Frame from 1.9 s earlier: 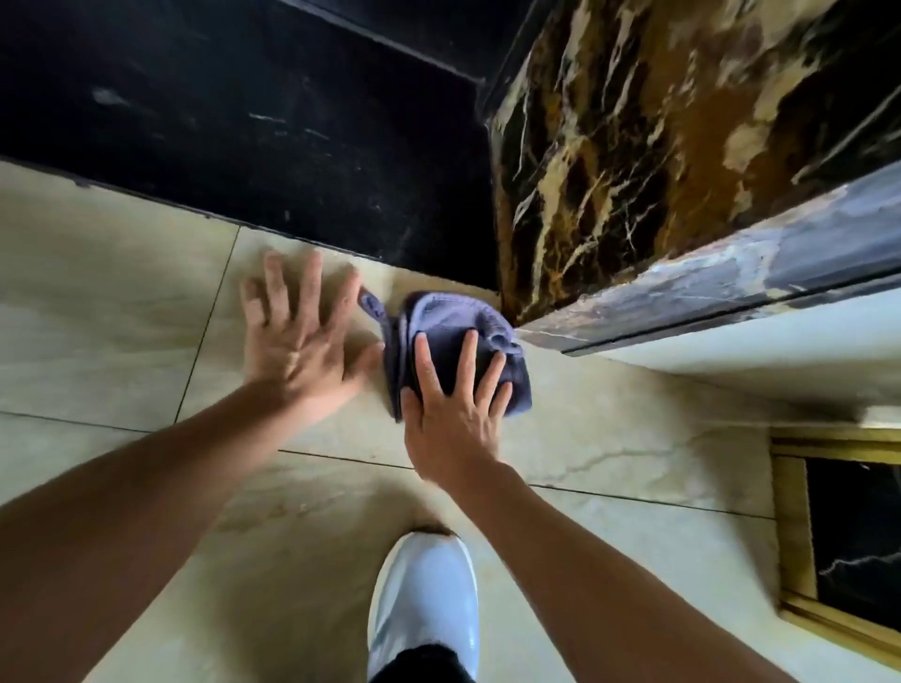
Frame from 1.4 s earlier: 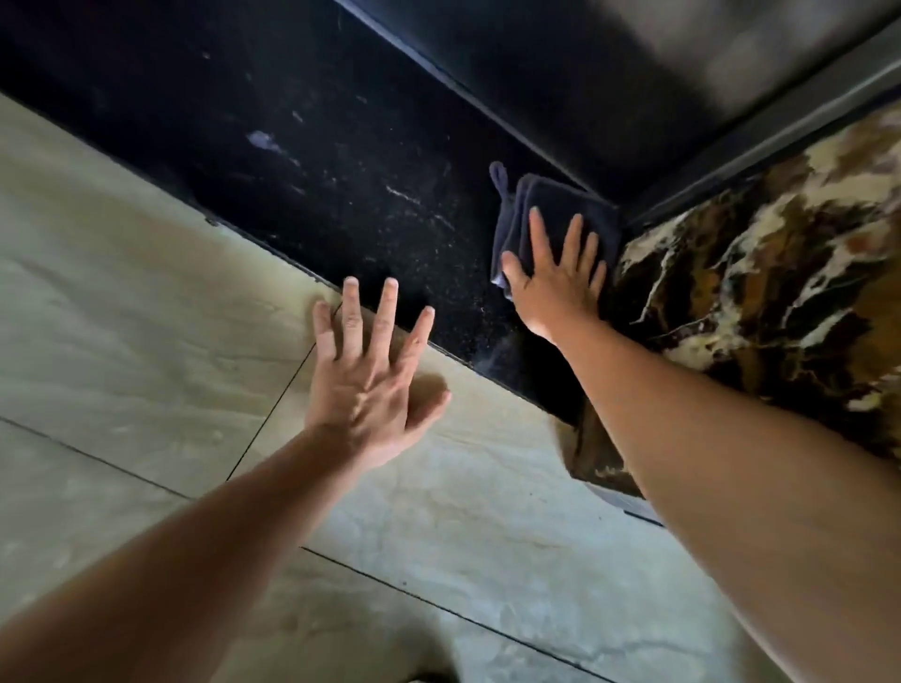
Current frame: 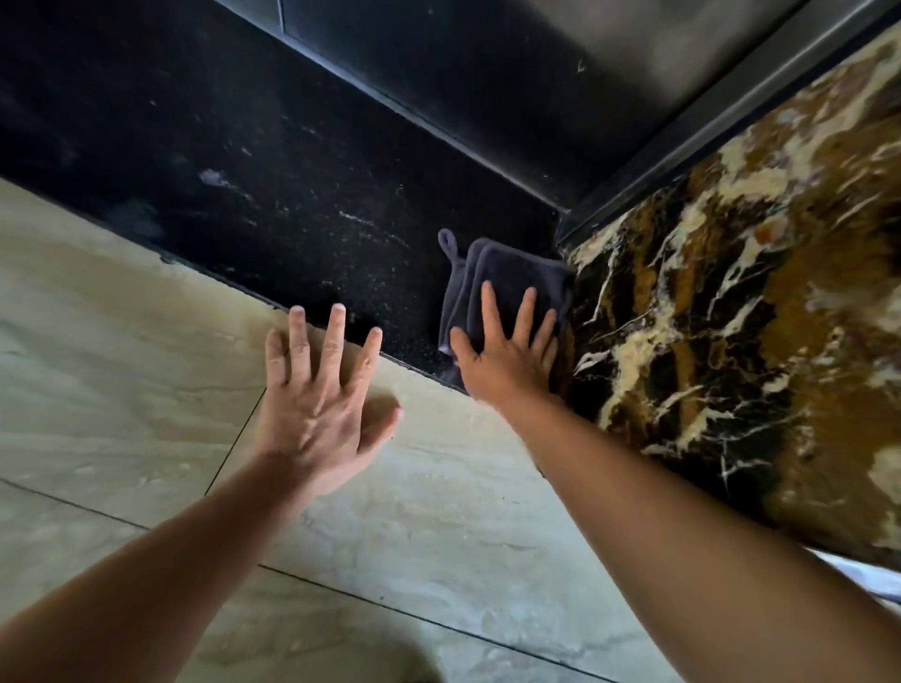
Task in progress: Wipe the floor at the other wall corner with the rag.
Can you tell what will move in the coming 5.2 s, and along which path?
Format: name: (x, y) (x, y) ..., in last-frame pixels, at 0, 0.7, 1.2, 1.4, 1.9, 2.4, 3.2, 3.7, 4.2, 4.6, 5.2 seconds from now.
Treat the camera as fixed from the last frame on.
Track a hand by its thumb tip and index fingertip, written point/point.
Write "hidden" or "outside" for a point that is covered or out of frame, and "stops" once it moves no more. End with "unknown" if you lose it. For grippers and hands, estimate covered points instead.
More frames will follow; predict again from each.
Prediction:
dark purple-gray rag: (507, 293) (502, 235) (498, 323) (506, 306) outside outside outside outside outside outside outside
left hand: (395, 407)/(366, 329) (397, 406)/(367, 332) (399, 402)/(375, 319) (359, 395)/(332, 307) outside outside outside outside outside outside outside
right hand: (455, 330)/(490, 285) (453, 269)/(479, 228) (447, 371)/(472, 323) (477, 350)/(488, 308) outside outside outside outside outside outside outside

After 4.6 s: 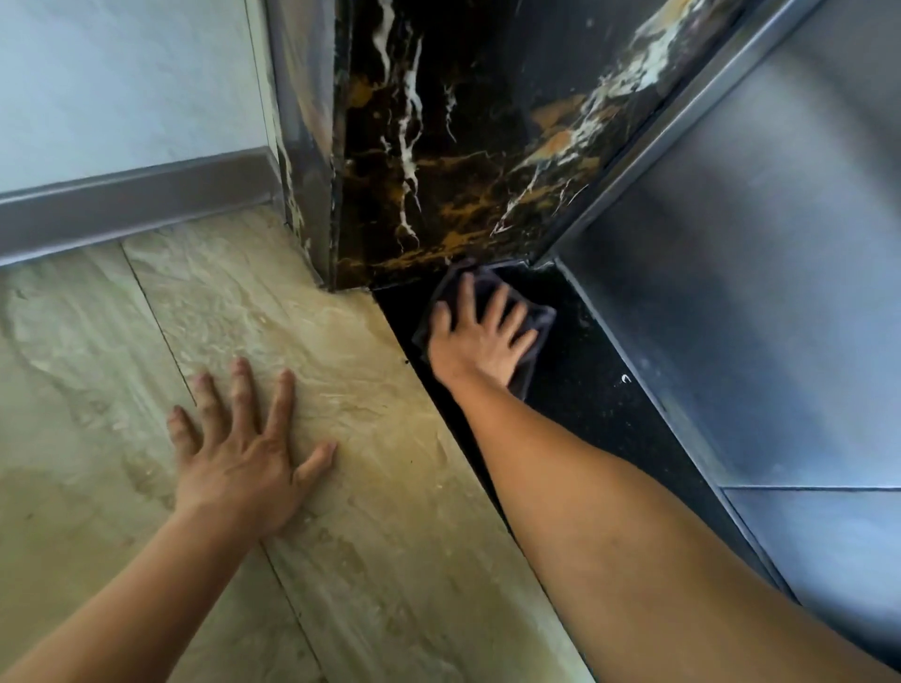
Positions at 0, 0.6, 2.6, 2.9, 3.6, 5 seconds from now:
dark purple-gray rag: (489, 324) (420, 351) outside outside outside (436, 368)
right hand: (441, 304)/(469, 276) (379, 365)/(374, 319) outside outside outside (394, 370)/(429, 336)

